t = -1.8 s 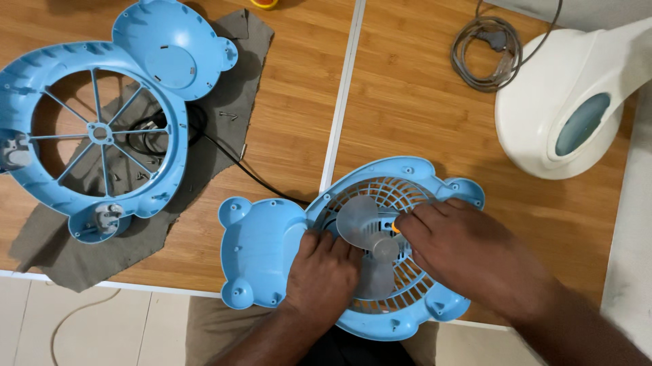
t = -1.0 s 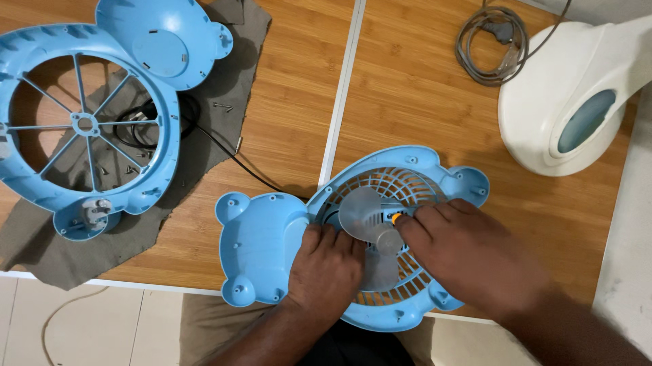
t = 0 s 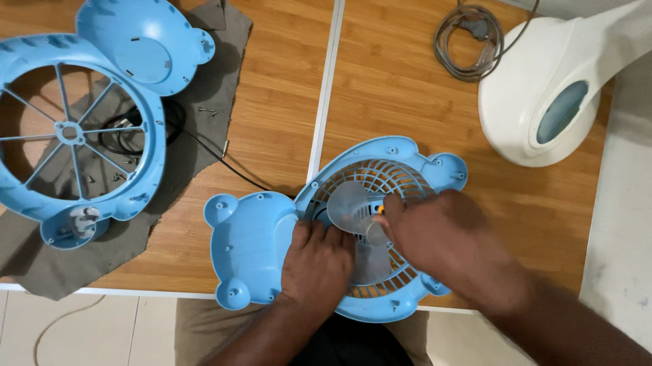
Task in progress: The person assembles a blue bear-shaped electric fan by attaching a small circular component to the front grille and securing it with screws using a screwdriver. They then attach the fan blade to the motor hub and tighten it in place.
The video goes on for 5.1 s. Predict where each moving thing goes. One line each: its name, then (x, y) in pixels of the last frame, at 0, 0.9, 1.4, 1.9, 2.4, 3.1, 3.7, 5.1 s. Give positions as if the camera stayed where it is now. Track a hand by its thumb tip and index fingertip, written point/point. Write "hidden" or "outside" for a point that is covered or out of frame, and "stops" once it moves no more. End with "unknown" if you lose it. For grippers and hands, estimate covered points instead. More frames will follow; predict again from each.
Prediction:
blue bear-shaped fan body with grille and blade: (351, 232) (352, 228) (357, 224) (355, 207) (354, 195) (360, 202) (357, 214) (360, 210)
orange and black screwdriver: (382, 209) (383, 209) (390, 209) (397, 210) hidden hidden (386, 192) (386, 186)
left hand: (342, 252)/(341, 243) (360, 253)/(341, 237) (339, 239)/(338, 204) (328, 211)/(330, 209) (332, 199)/(334, 194) (336, 205)/(336, 197) (378, 247)/(369, 199) (382, 249)/(366, 189)
right hand: (386, 228)/(408, 218) (404, 231)/(395, 220) (407, 223)/(415, 217) (406, 221)/(417, 210) (394, 205)/(408, 191) (377, 198)/(392, 186) (399, 197)/(393, 180) (388, 192)/(399, 175)

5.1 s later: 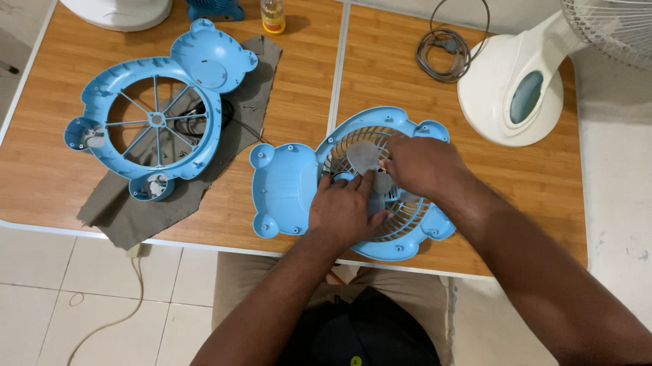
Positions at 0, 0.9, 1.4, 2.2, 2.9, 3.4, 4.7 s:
blue bear-shaped spoked front cover: (162, 112) (162, 112) (162, 112) (162, 112) (170, 113) (141, 104) (92, 133)
orange and black screwdriver: (384, 163) (417, 178) (396, 186) (438, 188) (423, 195) (388, 192) (288, 168)
left hand: (388, 216)/(368, 168) (285, 182)/(282, 172) (246, 148)/(246, 141) (260, 115)/(259, 116) (244, 155)/(223, 133) (200, 142)/(189, 124) (165, 167)/(151, 150)
right hand: (386, 165)/(394, 153) (423, 186)/(429, 172) (404, 194)/(407, 182) (448, 198)/(455, 185) (435, 207)/(442, 193) (398, 204)/(403, 188) (290, 178)/(288, 163)

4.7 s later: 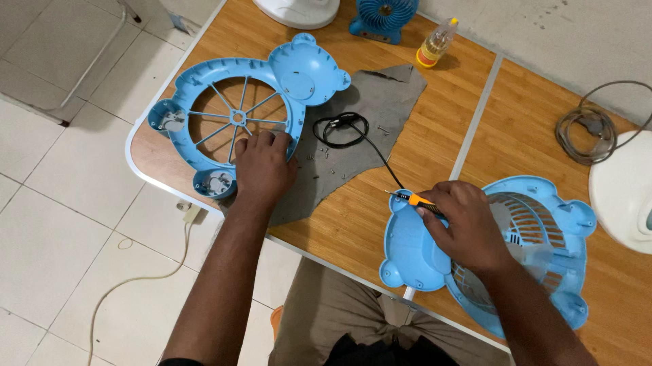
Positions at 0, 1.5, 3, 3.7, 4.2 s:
blue bear-shaped fan body with grille and blade: (499, 252) (488, 241) (492, 246) (491, 225) (493, 232)
orange and black screwdriver: (421, 203) (615, 237) (615, 285) (601, 229) (596, 240)
left hand: (292, 160)/(286, 142) (390, 216)/(378, 210) (378, 218)/(362, 196) (457, 260)/(470, 212) (456, 230)/(471, 205)
right hand: (421, 213)/(422, 198) (584, 233)/(600, 246) (588, 256)/(608, 273) (584, 223)/(593, 233) (580, 233)/(588, 240)

